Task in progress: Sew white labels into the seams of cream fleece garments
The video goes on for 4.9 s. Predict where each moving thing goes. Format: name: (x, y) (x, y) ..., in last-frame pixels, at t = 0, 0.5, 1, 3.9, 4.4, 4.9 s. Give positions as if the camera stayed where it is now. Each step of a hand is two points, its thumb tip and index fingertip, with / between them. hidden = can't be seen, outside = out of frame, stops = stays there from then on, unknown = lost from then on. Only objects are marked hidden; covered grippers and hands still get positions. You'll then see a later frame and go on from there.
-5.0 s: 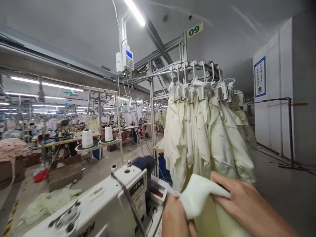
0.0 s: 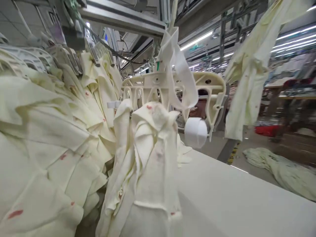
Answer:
cream fleece garment with pink print: (146, 174) (146, 174) (146, 200) hidden (159, 225) (163, 200)

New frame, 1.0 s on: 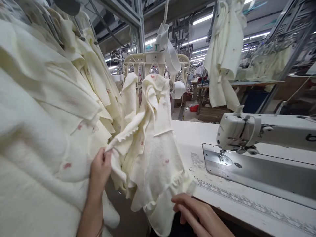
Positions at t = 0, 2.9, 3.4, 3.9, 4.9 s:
cream fleece garment with pink print: (148, 155) (266, 135) (167, 150) (167, 136) (164, 136)
left hand: (111, 151)/(113, 154) (215, 149)/(212, 149) unknown

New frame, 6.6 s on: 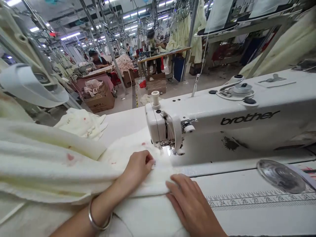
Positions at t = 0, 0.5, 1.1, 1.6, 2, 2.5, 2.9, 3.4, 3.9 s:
cream fleece garment with pink print: (89, 174) (102, 173) (103, 173) (100, 174) (100, 175) (101, 173) (96, 166) (98, 166) (100, 165)
small white label: (153, 164) (170, 172) (169, 173) (169, 173) (170, 174) (169, 173) (158, 155) (160, 155) (161, 153)
left hand: (153, 160)/(154, 164) (166, 167)/(166, 171) (166, 169)/(165, 173) (162, 175)/(166, 168) (165, 195)/(170, 178) (164, 195)/(171, 178) (156, 174)/(161, 161) (156, 172)/(161, 159) (155, 169)/(161, 158)
right hand: (175, 190)/(168, 186) (178, 183)/(175, 178) (178, 185)/(172, 175) (179, 184)/(173, 176) (179, 183)/(174, 176) (179, 171)/(174, 171) unknown

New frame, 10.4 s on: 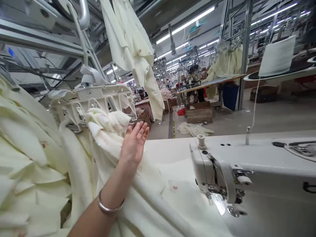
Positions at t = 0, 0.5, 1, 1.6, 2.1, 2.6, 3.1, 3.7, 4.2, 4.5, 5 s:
cream fleece garment with pink print: (141, 188) (141, 188) (141, 188) (141, 188) (143, 182) (144, 184) stops
small white label: hidden hidden outside (214, 228) (204, 211) (203, 207) (219, 222) stops
left hand: (140, 125)/(139, 124) (123, 84)/(124, 82) outside (212, 223)/(205, 227) (203, 209)/(204, 213) (199, 204)/(203, 209) (215, 217)/(212, 221) (214, 216)/(212, 222) outside/(219, 226) outside/(219, 229) outside/(223, 231)

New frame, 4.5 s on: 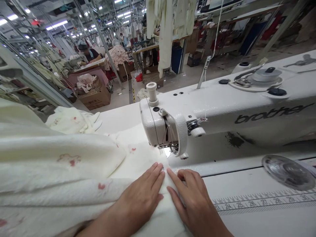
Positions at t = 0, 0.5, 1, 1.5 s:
cream fleece garment with pink print: (81, 179) (83, 178) (82, 169) (84, 168)
small white label: (164, 169) (165, 169) (161, 156) (161, 155)
left hand: (161, 191)/(165, 173) (162, 191)/(167, 172) (157, 178)/(162, 163) (156, 175)/(162, 161)
right hand: (173, 186)/(169, 170) (177, 180)/(169, 167) (182, 163)/(165, 154) (179, 168)/(164, 156)

